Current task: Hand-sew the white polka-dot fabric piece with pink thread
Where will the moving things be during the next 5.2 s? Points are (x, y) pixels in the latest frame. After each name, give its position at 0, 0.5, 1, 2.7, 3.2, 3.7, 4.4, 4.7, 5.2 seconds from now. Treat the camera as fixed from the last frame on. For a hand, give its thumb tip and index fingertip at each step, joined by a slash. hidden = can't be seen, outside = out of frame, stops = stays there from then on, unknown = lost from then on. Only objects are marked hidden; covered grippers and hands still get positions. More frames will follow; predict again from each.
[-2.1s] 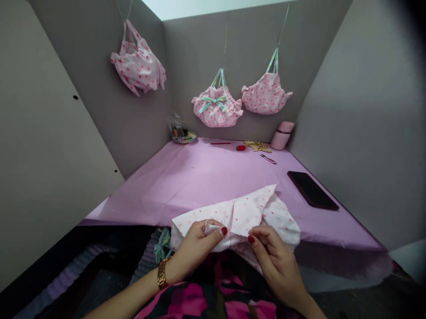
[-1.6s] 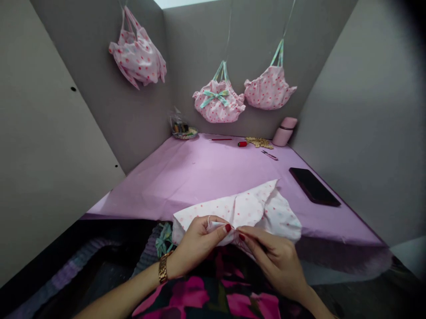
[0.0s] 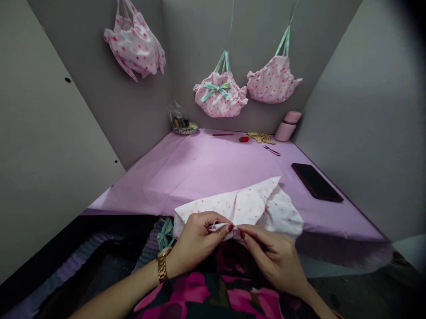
white polka-dot fabric: (246, 210) (246, 210) (246, 211) (253, 220) (250, 221) (248, 219) (246, 207) stops
needle with pink thread: (236, 229) (236, 231) (236, 232) hidden hidden (251, 217) (224, 217) stops
left hand: (230, 226)/(235, 230) (232, 224)/(231, 230) (233, 226)/(231, 232) (218, 212)/(219, 217) (210, 206)/(211, 210) (218, 211)/(218, 217) (219, 215)/(222, 221) stops

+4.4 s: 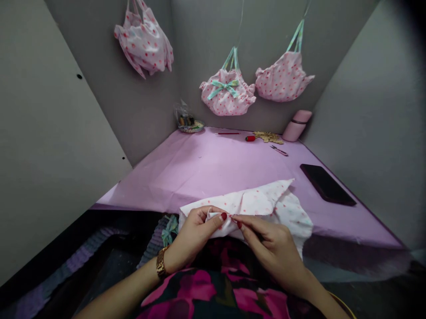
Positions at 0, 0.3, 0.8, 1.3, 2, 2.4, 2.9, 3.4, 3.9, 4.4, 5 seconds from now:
white polka-dot fabric: (256, 207) (255, 208) (255, 207) (255, 208) (254, 208) (254, 208) (254, 207) (258, 208) (256, 216) stops
needle with pink thread: (232, 217) (231, 217) (232, 218) (232, 220) (234, 224) (235, 228) (236, 231) (232, 223) (269, 206) (275, 221) (253, 206)
left hand: (227, 214)/(230, 221) (227, 214)/(231, 221) (226, 216)/(230, 222) (227, 219)/(228, 222) (228, 219)/(228, 224) (232, 224)/(229, 229) (235, 226)/(232, 231) (234, 222)/(231, 229) (228, 219)/(229, 226) (228, 217)/(228, 225) (230, 219)/(230, 227)
right hand: (242, 226)/(228, 216) (242, 227)/(229, 219) (241, 226)/(230, 219) (240, 226)/(229, 222) (239, 228)/(231, 226) (241, 232)/(232, 230) (238, 231)/(237, 235) (233, 223)/(233, 230) (307, 189)/(312, 200) (312, 192)/(307, 187) (266, 198)/(265, 199)

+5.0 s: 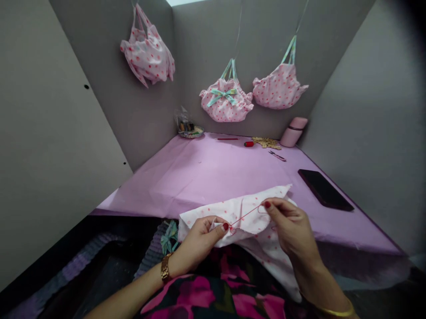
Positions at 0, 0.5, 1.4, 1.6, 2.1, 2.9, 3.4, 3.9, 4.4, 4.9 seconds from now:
white polka-dot fabric: (254, 222) (255, 223) (254, 209) (254, 212) stops
needle with pink thread: (252, 211) (279, 209) (268, 217) stops
right hand: (264, 203)/(263, 204) (290, 194)/(289, 188) (246, 222)/(241, 224) (246, 229)/(238, 233) (240, 232)/(228, 228) (238, 232)/(229, 230) (237, 232)/(229, 232) (236, 234)/(227, 231) (235, 235)/(227, 232) (233, 232)/(234, 238)

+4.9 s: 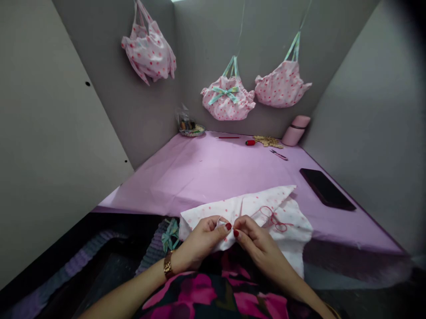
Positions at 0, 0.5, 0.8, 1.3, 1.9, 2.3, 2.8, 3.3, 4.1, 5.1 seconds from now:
needle with pink thread: (270, 218) (268, 220) (269, 219) (257, 225) (259, 229) (245, 222) (280, 208) (303, 204) (268, 208) (265, 213)
right hand: (235, 230)/(235, 236) (233, 228)/(233, 231) (237, 225)/(233, 230) (272, 201)/(273, 206) (278, 203)/(277, 200) (252, 217)/(252, 225) (316, 192)/(317, 193) (316, 188)/(315, 187) (236, 228)/(235, 232) (243, 233)/(232, 232)

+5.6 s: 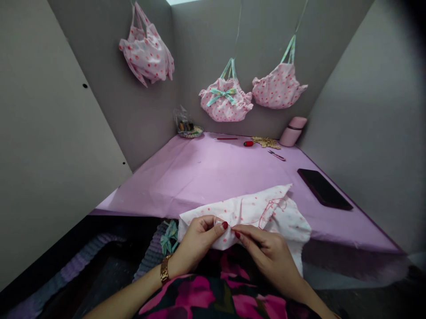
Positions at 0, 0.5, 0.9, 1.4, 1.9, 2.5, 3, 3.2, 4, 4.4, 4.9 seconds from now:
needle with pink thread: (264, 214) (264, 213) (263, 212) (264, 212) (263, 213) (263, 213) (263, 213) (264, 213) (262, 216) (258, 220) (253, 225)
left hand: (228, 223)/(228, 233) (228, 225)/(228, 232) (228, 225)/(229, 232) (228, 227)/(226, 232) (228, 226)/(225, 232) (228, 227)/(226, 235) (231, 229)/(228, 236) (231, 228)/(228, 236) (222, 219)/(218, 226) stops
right hand: (240, 234)/(227, 227) (239, 234)/(228, 231) (236, 235)/(225, 233) (236, 235)/(225, 232) (235, 235)/(226, 233) (233, 239)/(225, 237) (233, 231)/(233, 235) (234, 231)/(231, 228) (313, 199)/(310, 208) unknown

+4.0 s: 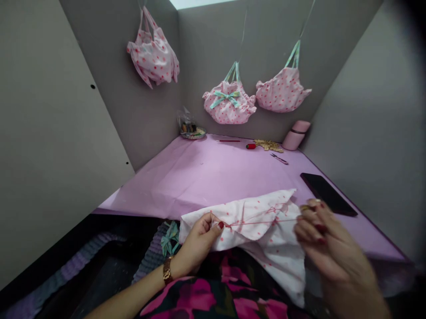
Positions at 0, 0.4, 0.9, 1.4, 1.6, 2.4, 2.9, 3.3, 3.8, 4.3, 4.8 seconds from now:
white polka-dot fabric: (258, 226) (258, 225) (257, 215) (257, 225) (257, 225) (257, 214) (256, 217) stops
needle with pink thread: (266, 220) (262, 224) (256, 229) (286, 218) (286, 218) (257, 222) (247, 224) (248, 224) stops

